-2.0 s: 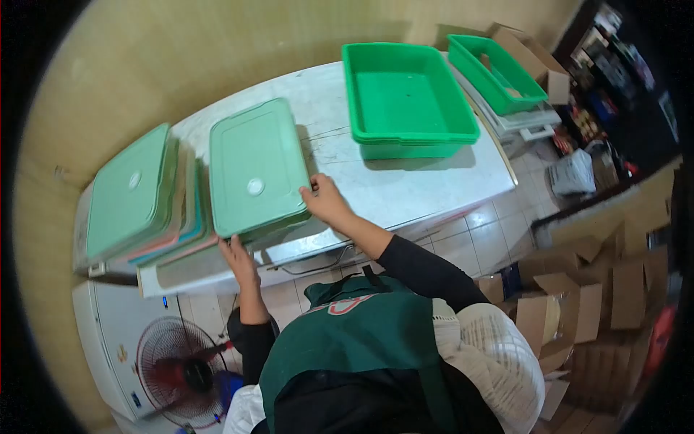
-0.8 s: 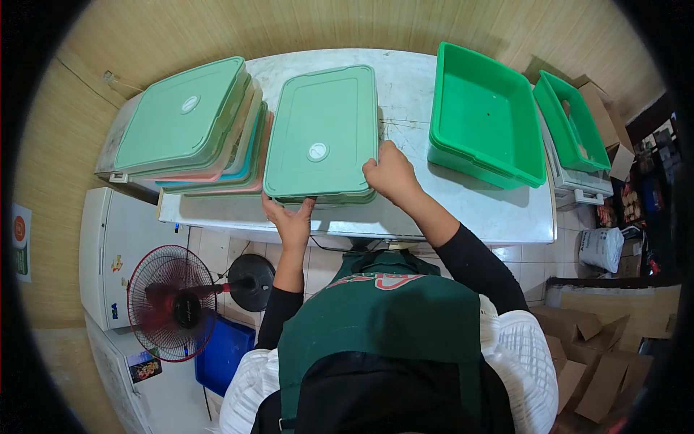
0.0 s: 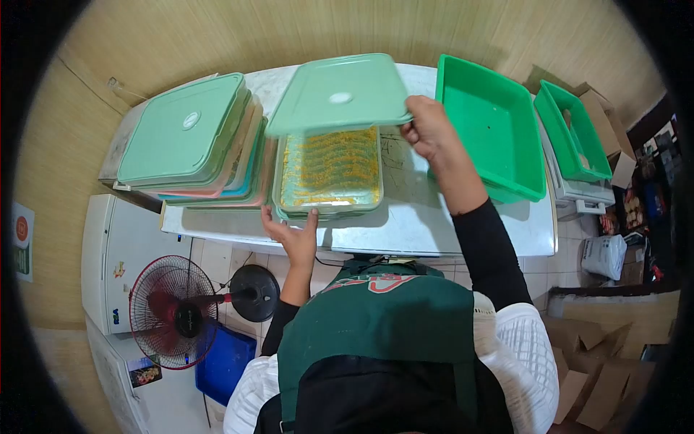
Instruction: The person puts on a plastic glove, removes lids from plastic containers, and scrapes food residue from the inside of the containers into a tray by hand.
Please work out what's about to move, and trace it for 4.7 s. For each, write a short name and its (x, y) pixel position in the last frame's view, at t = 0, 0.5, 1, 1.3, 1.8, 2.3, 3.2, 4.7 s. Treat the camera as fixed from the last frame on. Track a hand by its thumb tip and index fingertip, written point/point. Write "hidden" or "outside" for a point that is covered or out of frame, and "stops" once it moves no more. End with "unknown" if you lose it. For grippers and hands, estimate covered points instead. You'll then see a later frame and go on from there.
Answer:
light green plastic lid: (342, 95) (389, 75) (391, 78) (399, 85) stops
clear plastic container with yellow crumbs: (329, 167) (328, 153) stops
clear disposable plastic glove: hidden hidden hidden hidden hidden (386, 285) (406, 275) (413, 227)
left hand: (312, 210)/(267, 207) (367, 276)/(370, 271) (363, 285)/(367, 282) (369, 273)/(373, 268) (386, 264)/(383, 257) (383, 268)/(380, 264) (382, 268)/(379, 261) (385, 233)/(388, 218)
right hand: (403, 101)/(403, 106) (426, 83)/(423, 79) (405, 82)/(407, 82) (403, 172)/(390, 176) (400, 293)/(393, 285) (405, 284)/(401, 282) (406, 271)/(409, 271) (452, 221)/(451, 210)

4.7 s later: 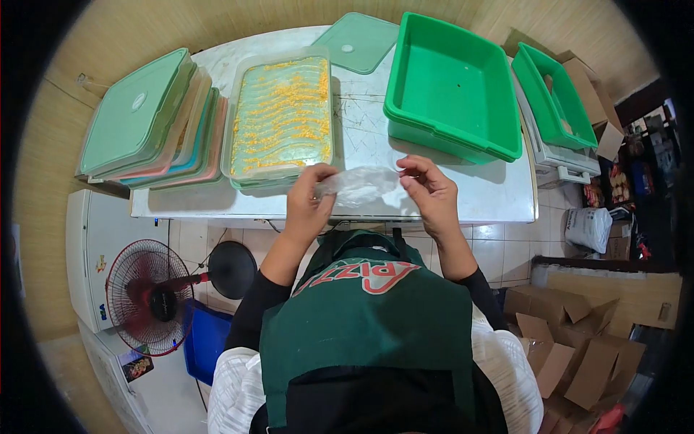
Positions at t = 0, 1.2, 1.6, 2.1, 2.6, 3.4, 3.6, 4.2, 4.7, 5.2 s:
clear disposable plastic glove: (360, 187) (367, 167) (371, 159) (411, 168) (434, 174) (453, 184) (452, 184) (458, 194) (467, 180) (470, 179)
left hand: (331, 194)/(333, 178) (338, 172)/(349, 153) (394, 186)/(417, 177) (408, 205)/(410, 191) (412, 215)/(416, 208) (394, 201)/(385, 182) (417, 225)/(424, 204) (426, 236)/(432, 228) (441, 215)/(448, 202) (438, 223)/(457, 218)
right hand: (405, 178)/(403, 166) (382, 253)/(376, 250) (393, 201)/(381, 189) (444, 173)/(402, 162) (468, 170)/(433, 159) (485, 185)/(460, 165) (468, 184)/(450, 171) (449, 191)/(457, 168) (513, 199)/(471, 149) (524, 182)/(489, 130)

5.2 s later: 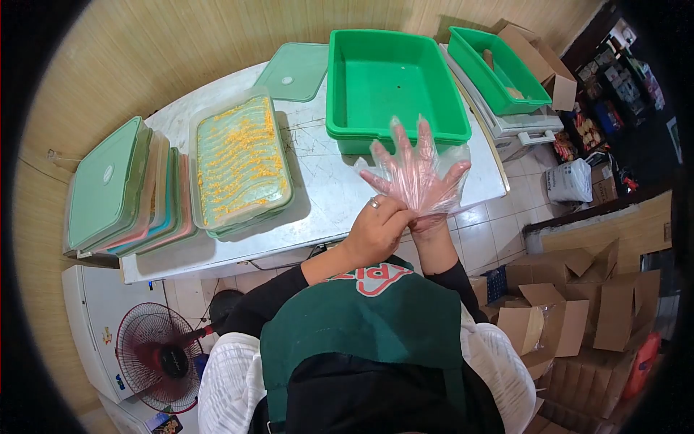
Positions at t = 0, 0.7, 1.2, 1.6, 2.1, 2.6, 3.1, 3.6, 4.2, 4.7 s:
left hand: (398, 223)/(413, 214) (364, 195)/(371, 200) (341, 214)/(350, 221) (335, 253)/(331, 246) (293, 267)/(281, 255) (298, 257)/(285, 248) (310, 257)/(297, 248) (325, 251)/(315, 242) (355, 232)/(343, 212) (329, 233)/(330, 223)
right hand: (469, 160)/(423, 122) (477, 153)/(421, 113) (406, 162)/(327, 140) (389, 161)/(304, 147) (338, 272)/(327, 249) (346, 248)/(338, 237) (356, 239)/(346, 229) (367, 232)/(360, 222) (349, 179)/(324, 145) (351, 132)/(318, 102)

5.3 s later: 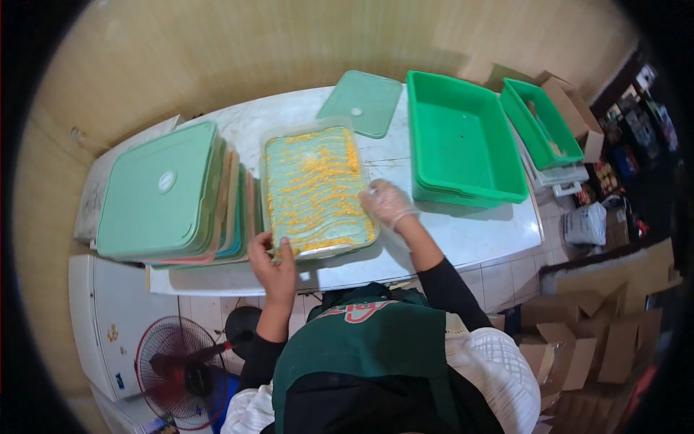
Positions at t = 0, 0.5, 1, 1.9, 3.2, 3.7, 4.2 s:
clear plastic container with yellow crumbs: (317, 189) (325, 176) (371, 172) (448, 204) (468, 217) stops
light green plastic lid: hidden hidden (310, 202) (310, 202) (346, 107) (379, 113) hidden
clear plastic container with yellow crumbs: hidden hidden hidden (338, 256) (314, 206) (316, 210) (401, 147)
stack of bright green plastic tubs: (463, 139) (463, 139) (458, 136) (480, 110) (489, 111) stops
left hand: (285, 242)/(273, 235) (275, 240)/(270, 237) (320, 240)/(310, 237) (411, 246)/(402, 244) (276, 255)/(263, 257) (291, 274)/(276, 257) (365, 223)/(352, 192)
right hand: (364, 193)/(373, 190) (386, 188)/(389, 179) (469, 191)/(477, 183) (500, 154)/(504, 138) (400, 117)/(396, 120) (400, 123)/(402, 123) (430, 112)/(433, 98)

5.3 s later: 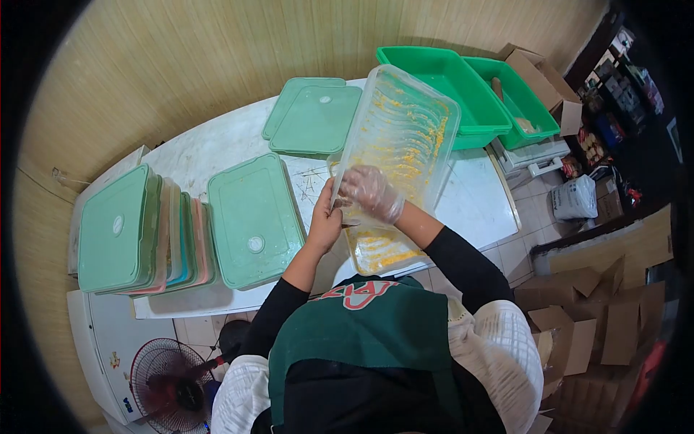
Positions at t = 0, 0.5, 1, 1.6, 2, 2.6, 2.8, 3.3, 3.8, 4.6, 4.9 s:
clear plastic container with yellow crumbs: (397, 146) (395, 154) (389, 154) (391, 139) (397, 149) (396, 148) (400, 148) (389, 149) (376, 152) (399, 157) (385, 155)
left hand: (337, 212)/(333, 175) (335, 214)/(335, 178) (327, 218)/(326, 185) (327, 209)/(323, 177) (344, 220)/(339, 184) (342, 225)/(336, 187) (342, 225)/(336, 186) (326, 215)/(323, 181) (316, 221)/(313, 188) (337, 231)/(334, 196) (325, 223)/(321, 191)
right hand: (347, 198)/(342, 187) (406, 106)/(391, 91) (435, 118)/(436, 104) (408, 187)/(409, 182) (426, 121)/(435, 115) (389, 120)/(398, 98) (370, 128)/(371, 114) (393, 127)/(386, 114) (426, 128)/(422, 111) (369, 156)/(364, 141) (402, 162)/(407, 163)

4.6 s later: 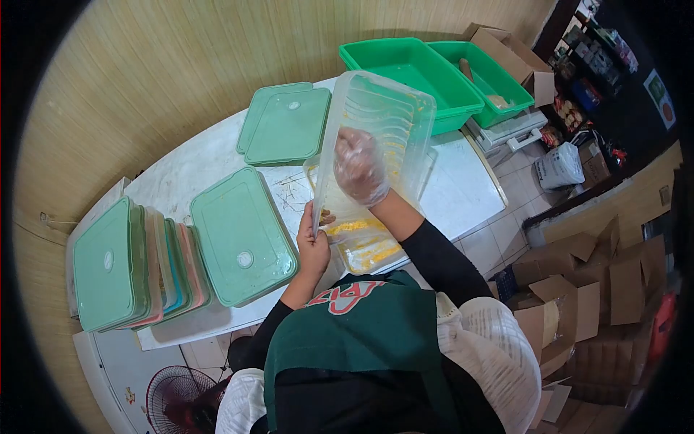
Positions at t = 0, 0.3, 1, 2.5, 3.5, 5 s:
clear plastic container with yellow crumbs: (373, 152) (358, 152) (383, 142) (425, 193) (385, 136) (411, 168)
left hand: (322, 235)/(313, 200) (309, 229)/(300, 197) (325, 217)/(314, 187) (323, 216)/(335, 192) (303, 211)/(302, 180) (313, 218)/(311, 199)
right hand: (340, 156)/(333, 141) (376, 156)/(381, 156) (348, 206)/(340, 198) (363, 200)/(362, 190) (384, 192)/(381, 169) (355, 189)/(353, 184)

